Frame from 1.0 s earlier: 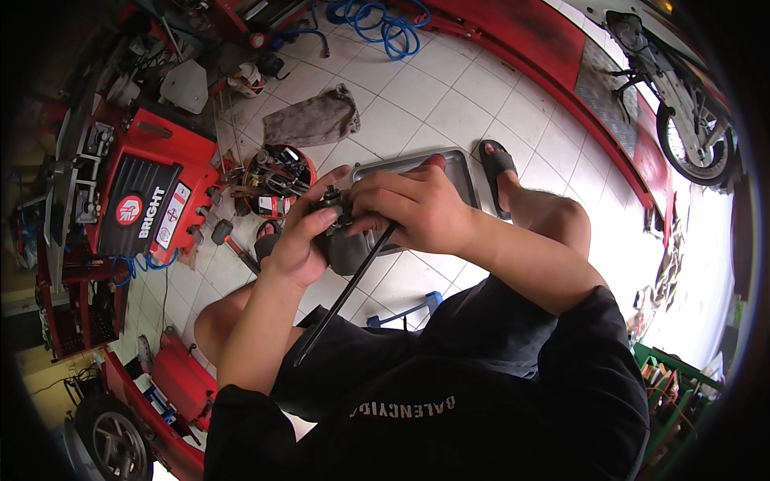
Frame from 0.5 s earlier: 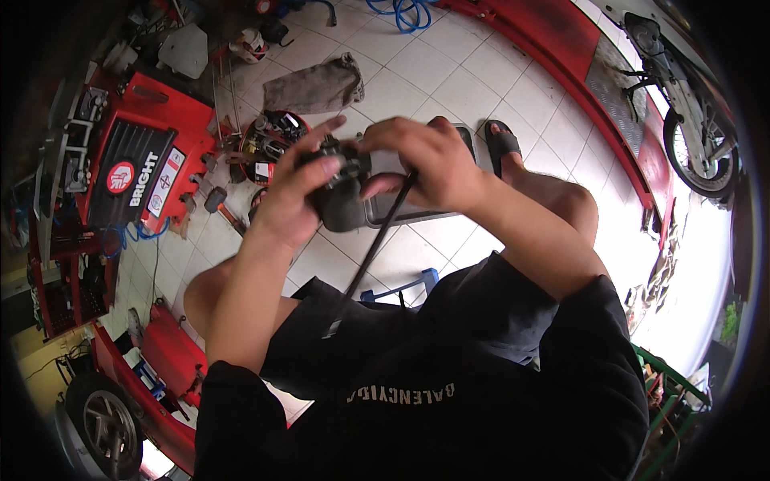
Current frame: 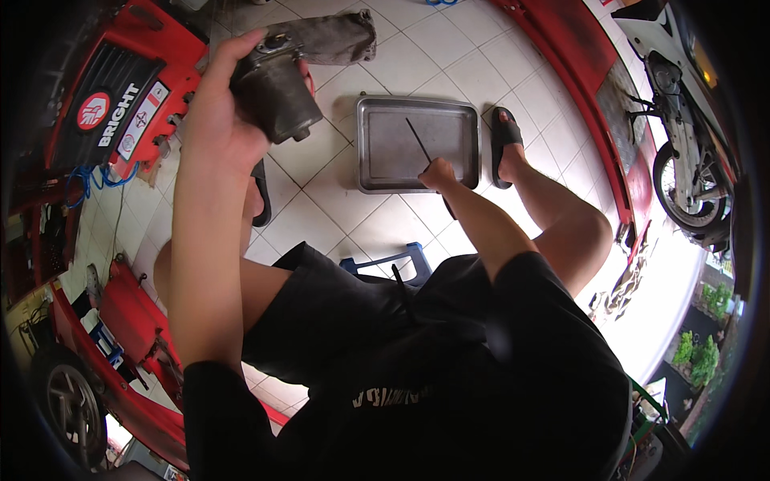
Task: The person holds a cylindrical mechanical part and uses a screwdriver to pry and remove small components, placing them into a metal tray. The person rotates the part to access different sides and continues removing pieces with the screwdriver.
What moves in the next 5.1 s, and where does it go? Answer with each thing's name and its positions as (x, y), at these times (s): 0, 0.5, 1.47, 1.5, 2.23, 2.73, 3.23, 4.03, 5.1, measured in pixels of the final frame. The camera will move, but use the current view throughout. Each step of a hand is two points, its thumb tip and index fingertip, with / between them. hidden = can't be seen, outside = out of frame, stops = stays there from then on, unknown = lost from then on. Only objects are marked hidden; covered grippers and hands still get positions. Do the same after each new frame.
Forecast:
dark cylindrical metal motor part: (277, 90) (275, 88) (393, 134) (396, 134) (391, 142) (396, 146) (402, 150) (384, 165) (378, 154)
long black-shafted screwdriver: (430, 162) (417, 165) (534, 109) (516, 116) (486, 119) (476, 157) (478, 168) (408, 147) (377, 157)
left hand: (258, 32)/(279, 44) (254, 37)/(273, 47) (363, 73)/(381, 71) (364, 74)/(381, 72) (382, 78)/(379, 77) (377, 86)/(384, 83) (380, 88)/(398, 88) (332, 87)/(364, 90) (333, 80)/(365, 79)
right hand: (421, 176)/(427, 172) (425, 179)/(425, 178) (443, 117)/(446, 96) (438, 121)/(443, 100) (421, 127)/(428, 112) (425, 135)/(436, 112) (422, 145)/(439, 115) (399, 155)/(427, 119) (406, 137)/(424, 110)

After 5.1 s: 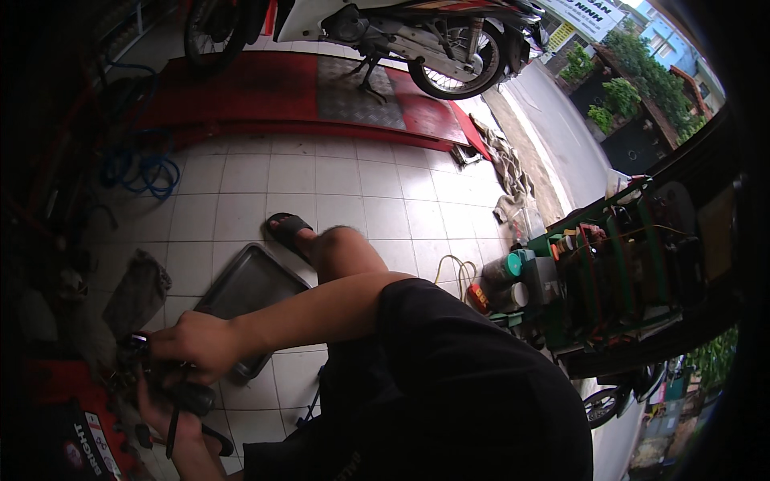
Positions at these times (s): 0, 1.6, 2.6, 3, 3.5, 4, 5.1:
dark cylindrical metal motor part: (188, 393) (194, 383) (156, 379) (134, 400) (120, 402) (115, 407) (130, 381)
long black-shafted screwdriver: (176, 409) (195, 386) (166, 306) (196, 356) (198, 384) (191, 374) (215, 380)
left hand: (138, 372)/(149, 352) (148, 366)/(160, 347) (116, 363)/(128, 351) (93, 379)/(112, 370) (86, 393)/(104, 384) (79, 401)/(95, 389) (97, 365)/(115, 367)
right hand: (177, 384)/(167, 362) (183, 372)/(173, 356) (169, 344)/(164, 316) (201, 374)/(182, 354) (214, 391)/(197, 374) (209, 378)/(198, 367) (212, 392)/(208, 377)

